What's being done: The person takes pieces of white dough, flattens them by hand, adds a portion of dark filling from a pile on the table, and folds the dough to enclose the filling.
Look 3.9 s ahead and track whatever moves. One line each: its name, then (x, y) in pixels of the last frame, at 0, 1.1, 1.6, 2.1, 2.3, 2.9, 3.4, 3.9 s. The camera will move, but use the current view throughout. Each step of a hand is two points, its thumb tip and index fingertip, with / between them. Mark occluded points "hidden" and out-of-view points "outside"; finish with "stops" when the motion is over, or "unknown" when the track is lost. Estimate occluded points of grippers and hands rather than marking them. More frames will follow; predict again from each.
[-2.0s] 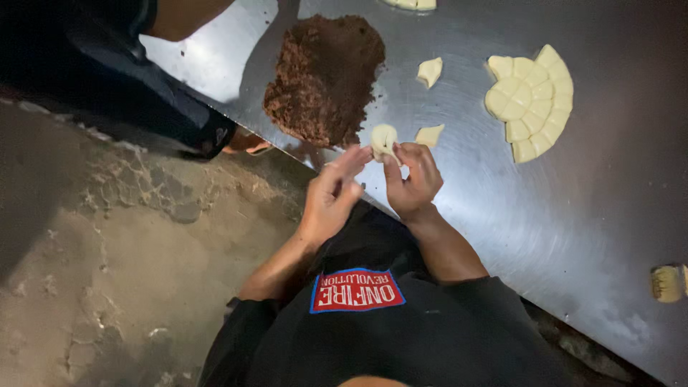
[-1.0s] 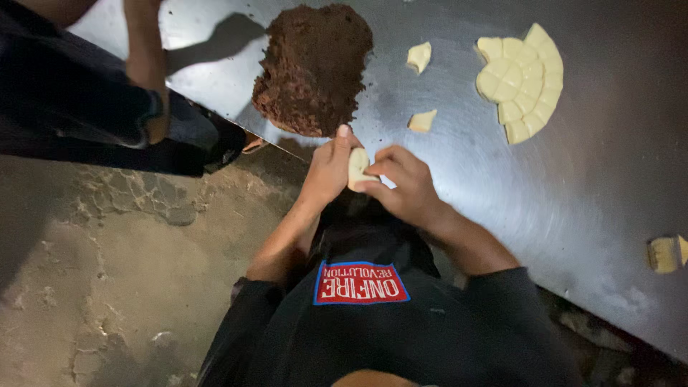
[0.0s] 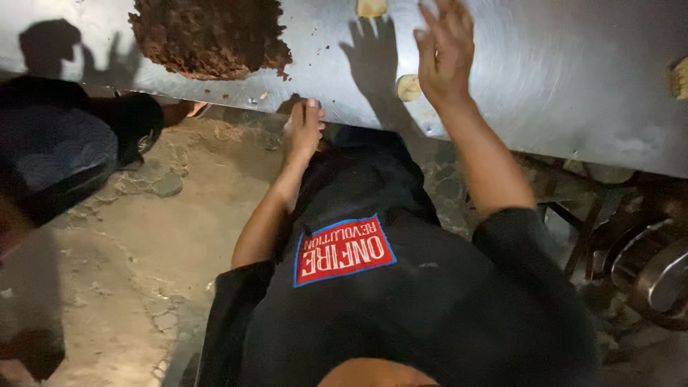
white dough piece: (409, 87) (396, 143) hidden hidden hidden hidden hidden hidden
white dough piece: (372, 8) (343, 89) (186, 210) (238, 186) (250, 171) (228, 134) (214, 137) (236, 112)
dark filling portion: hidden hidden hidden hidden hidden hidden (267, 3) (232, 114)
left hand: (314, 101)/(318, 105) (346, 80)/(344, 59) (168, 214)/(117, 186) (191, 193)/(224, 185) (184, 146)/(227, 144) (201, 140)/(211, 122) (183, 145)/(194, 121) (211, 113)/(217, 84)
right hand: (417, 38)/(419, 19) (403, 141)/(399, 131) (176, 220)/(146, 198) (215, 199)/(229, 193) (220, 173)/(240, 169) (231, 6)/outside outside (251, 107)/(244, 102)

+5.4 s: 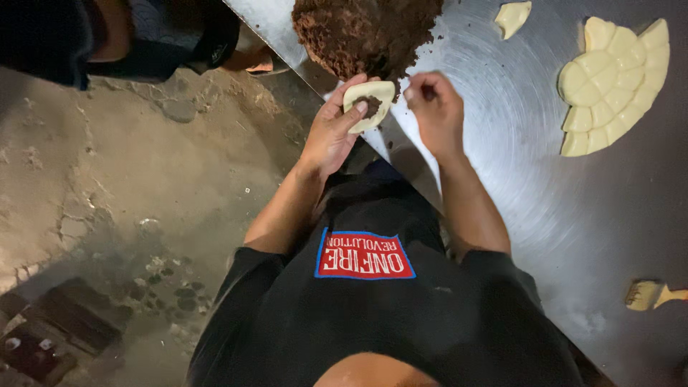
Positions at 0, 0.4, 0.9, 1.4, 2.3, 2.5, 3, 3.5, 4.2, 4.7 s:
white dough piece: (369, 105) (357, 91) (391, 111) (413, 119) (405, 148) (411, 141) (448, 122) (445, 132) (446, 75) (448, 4)
white dough piece: (513, 18) (513, 18) (513, 18) (513, 18) (513, 18) (513, 18) hidden hidden (521, 17) (419, 93)
left hand: (363, 104)/(365, 77) (338, 82)/(359, 66) (387, 122)/(388, 88) (391, 128)/(391, 92) (386, 90)/(406, 121) (401, 91)/(424, 118) (400, 119)/(402, 125) (394, 118)/(394, 111) outside (403, 95)/(409, 62)
right hand: (403, 93)/(407, 81) (357, 124)/(360, 115) (400, 128)/(423, 104) (423, 128)/(427, 118) (406, 172)/(431, 140) (415, 149)/(426, 138) (446, 131)/(445, 125) (432, 85)/(453, 57) (433, 170)/(431, 151) (462, 50)/(471, 22)

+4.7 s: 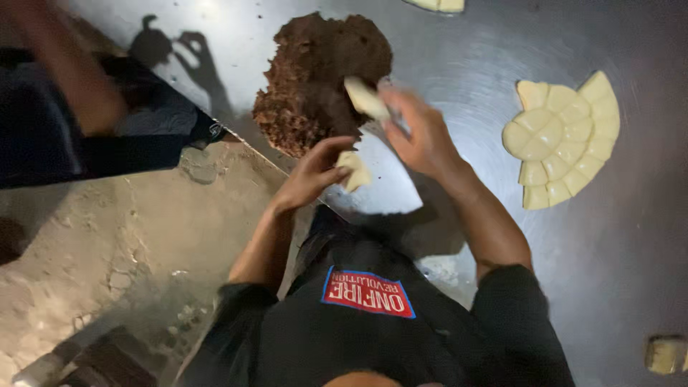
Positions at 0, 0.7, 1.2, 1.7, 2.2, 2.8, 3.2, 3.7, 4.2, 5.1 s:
white dough piece: (354, 170) (255, 224) (283, 169) (266, 182) (260, 166) (297, 150) (314, 152) (298, 146) (302, 187) (303, 225)
dark filling portion: hidden hidden hidden hidden (356, 87) (301, 151) (320, 154) (304, 142) hidden hidden
left hand: (346, 170)/(349, 141) (234, 215)/(261, 204) (276, 161)/(299, 148) (273, 189)/(267, 171) (242, 164)/(261, 149) (280, 148)/(301, 135) (291, 152)/(312, 137) (301, 162)/(296, 140) (303, 191)/(301, 167) (303, 205)/(310, 197)
right hand: (387, 131)/(388, 109) (253, 218)/(265, 212) (301, 201)/(286, 186) (359, 63)/(352, 48) (368, 92)/(363, 85) (331, 158)/(328, 148) (337, 155)/(333, 156) (307, 170)/(307, 156) (316, 201)/(321, 176) (309, 229)/(312, 219)

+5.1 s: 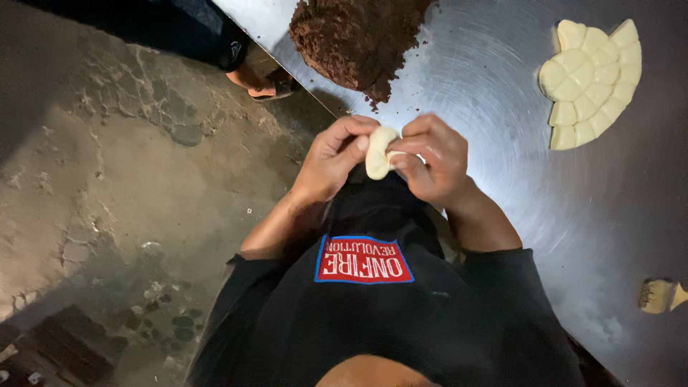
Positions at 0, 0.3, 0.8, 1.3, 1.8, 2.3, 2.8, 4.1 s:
white dough piece: (381, 152) (368, 146) (382, 135) (435, 129) (436, 133) (436, 136) outside hidden
scored white dough slab: (591, 83) (591, 83) (591, 83) (591, 83) (591, 83) (591, 83) (591, 83) (591, 161)
left hand: (366, 138)/(374, 131) (344, 109)/(364, 122) (364, 82)/(399, 102) (396, 109)/(396, 115) (375, 115)/(374, 110) (357, 111)/(359, 102) (381, 108)/(382, 101) (567, 143)/(568, 127)
right hand: (384, 157)/(392, 146) (376, 144)/(385, 136) (388, 132)/(394, 120) (439, 130)/(436, 130) (421, 97)/(435, 75) (430, 94)/(450, 72) (471, 36)/(497, 2) (549, 170)/(551, 156)

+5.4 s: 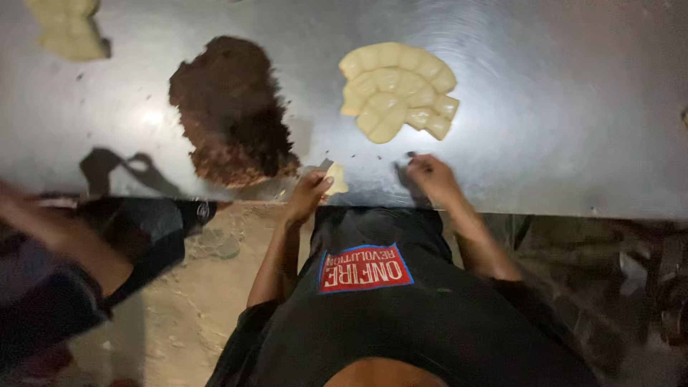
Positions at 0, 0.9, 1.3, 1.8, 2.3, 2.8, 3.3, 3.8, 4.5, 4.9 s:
white dough piece: (335, 180) (260, 172) (260, 190) (253, 193) (251, 172) (255, 177) (237, 176) (224, 185) (263, 227) (245, 213)
dark filling portion: hidden hidden hidden (283, 99) (248, 178) (254, 179) hidden hidden hidden hidden
left hand: (332, 178)/(330, 183) (235, 182)/(264, 163) (249, 193)/(257, 181) (225, 202)/(248, 183) (225, 176)/(248, 155) (240, 183)/(249, 160) (222, 187)/(247, 160) (226, 212)/(194, 183) (243, 231)/(252, 214) (209, 195)/(243, 189)
right hand: (407, 169)/(411, 161) (261, 195)/(265, 181) (285, 105)/(272, 91) (286, 102)/(287, 97) (252, 188)/(241, 180) (244, 151)/(233, 135) (250, 200)/(239, 194) (238, 193)/(230, 187) (255, 244)/(243, 226) (245, 241)/(232, 221)

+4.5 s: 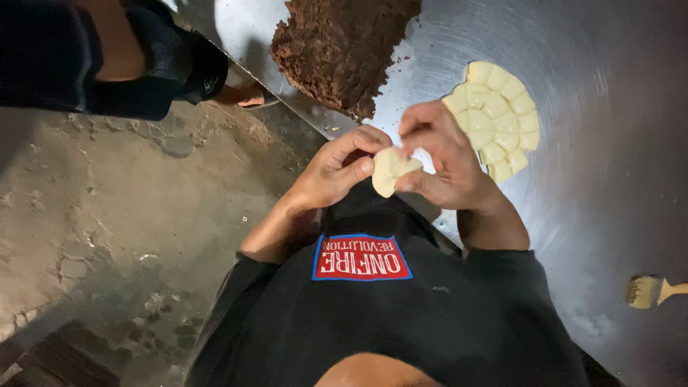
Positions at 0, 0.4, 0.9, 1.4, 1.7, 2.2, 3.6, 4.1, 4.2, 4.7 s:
white dough piece: (393, 170) (365, 144) (396, 131) (421, 133) (416, 135) (409, 137) hidden hidden hidden hidden
white dough piece: hidden hidden hidden hidden hidden hidden (403, 123) (349, 143) (348, 150) (367, 103)
left hand: (371, 160)/(383, 150) (337, 104)/(365, 120) (392, 92)/(417, 116) (351, 127)/(356, 127) (345, 130)/(349, 122) (333, 134)/(342, 123) (406, 126)/(404, 111) (322, 122)/(335, 117) (318, 127)/(336, 132) (326, 104)/(348, 102)
right hand: (397, 182)/(401, 158) (365, 171)/(376, 146) (403, 153)/(406, 131) (433, 107)/(433, 97) (392, 100)/(408, 74) (405, 111)/(417, 86) (470, 85)/(467, 77) (354, 161)/(363, 137) (340, 159)/(355, 143) (364, 135)/(362, 120)

